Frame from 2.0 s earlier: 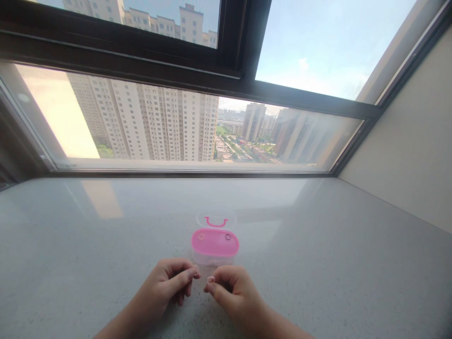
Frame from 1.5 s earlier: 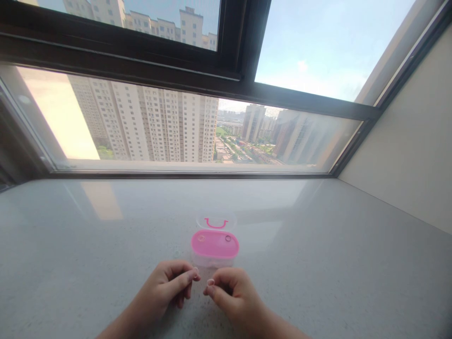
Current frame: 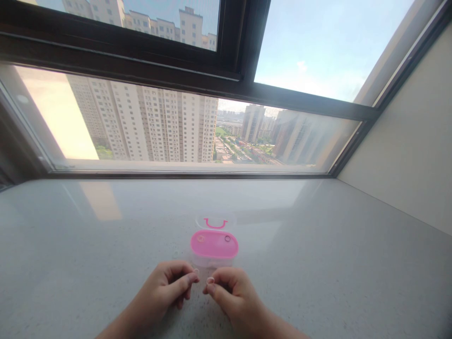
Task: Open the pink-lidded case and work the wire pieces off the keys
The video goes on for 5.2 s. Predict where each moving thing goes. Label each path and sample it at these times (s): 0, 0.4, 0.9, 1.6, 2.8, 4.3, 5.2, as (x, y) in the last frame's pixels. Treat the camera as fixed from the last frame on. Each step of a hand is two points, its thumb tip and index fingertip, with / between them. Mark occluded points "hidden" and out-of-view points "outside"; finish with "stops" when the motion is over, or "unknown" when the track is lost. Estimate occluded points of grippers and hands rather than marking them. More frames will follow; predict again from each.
small silver wire ring: (196, 271) (196, 272) (196, 271) (193, 276) (196, 274) (198, 285) (200, 288)
small pale wire ring: (210, 281) (211, 280) (210, 280) (211, 282) (211, 279) (202, 287) (203, 288)
left hand: (199, 275)/(197, 289) (198, 279)/(197, 290) (198, 278)/(198, 289) (196, 278)/(199, 285) (198, 278)/(198, 289) (203, 291)/(196, 297) (201, 293)/(198, 298)
right hand: (208, 286)/(205, 297) (208, 286)/(205, 296) (208, 286)/(205, 296) (209, 285)/(204, 295) (208, 283)/(202, 292) (200, 294)/(201, 306) (203, 292)/(197, 286)

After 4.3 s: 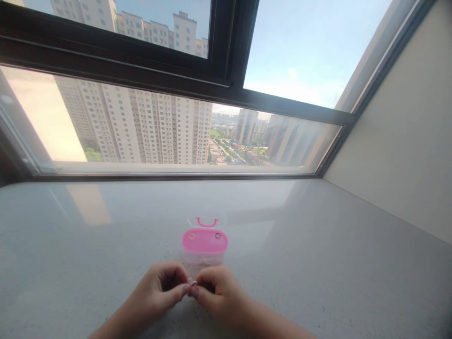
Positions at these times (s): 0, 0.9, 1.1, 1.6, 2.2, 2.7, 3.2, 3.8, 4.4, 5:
small silver wire ring: (189, 282) (191, 284) (191, 284) (192, 285) (186, 275) (182, 267) stops
small pale wire ring: (194, 283) (194, 284) (194, 284) (195, 283) (205, 266) (223, 243) (222, 245) (224, 245) (218, 254) (197, 292)
left hand: (194, 286)/(187, 293) (191, 288)/(189, 294) (192, 287)/(188, 295) (194, 284)/(191, 292) (190, 280)/(194, 281) (162, 245)/(162, 247) (168, 249)/(167, 255) (171, 252)/(170, 257) (167, 256)/(171, 246) (166, 257)/(167, 261)
right hand: (191, 289)/(192, 301) (193, 287)/(189, 282) (195, 287)/(191, 288) (195, 287)/(196, 288) (207, 268)/(208, 270) (225, 246)/(226, 251) (224, 247)/(225, 253) (225, 247)/(226, 252) (221, 260)/(218, 261) (203, 296)/(197, 298)

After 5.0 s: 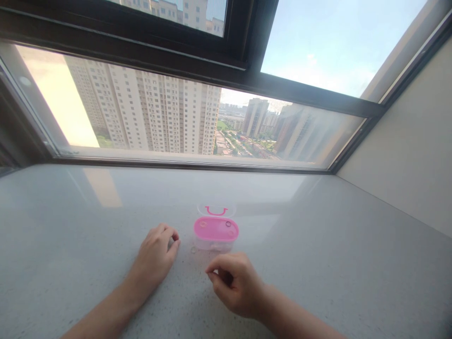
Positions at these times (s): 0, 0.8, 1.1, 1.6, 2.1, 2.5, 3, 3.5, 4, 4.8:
left hand: (178, 240)/(178, 243) (195, 271)/(202, 277) (196, 272)/(202, 278) (190, 251)/(192, 248) (190, 248)/(192, 253) (187, 249)/(189, 252) (187, 247)/(188, 252) (192, 249)/(193, 251) (194, 253)/(194, 253) (194, 255)/(193, 263)
right hand: (213, 278)/(208, 278) (206, 279)/(200, 281) (205, 284)/(200, 282) (210, 278)/(206, 282) (209, 278)/(205, 282) stops

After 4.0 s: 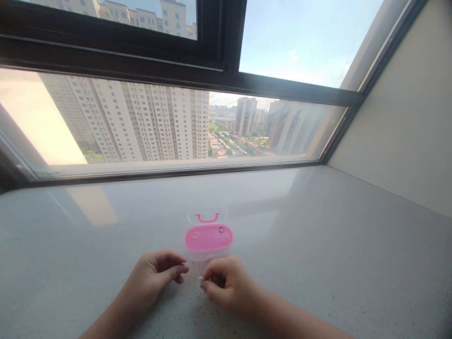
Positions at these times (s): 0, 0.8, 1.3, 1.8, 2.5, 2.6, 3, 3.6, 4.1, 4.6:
left hand: (187, 268)/(187, 267) (186, 270)/(186, 279) (184, 270)/(186, 277) (185, 270)/(184, 278) (187, 267)/(185, 276) stops

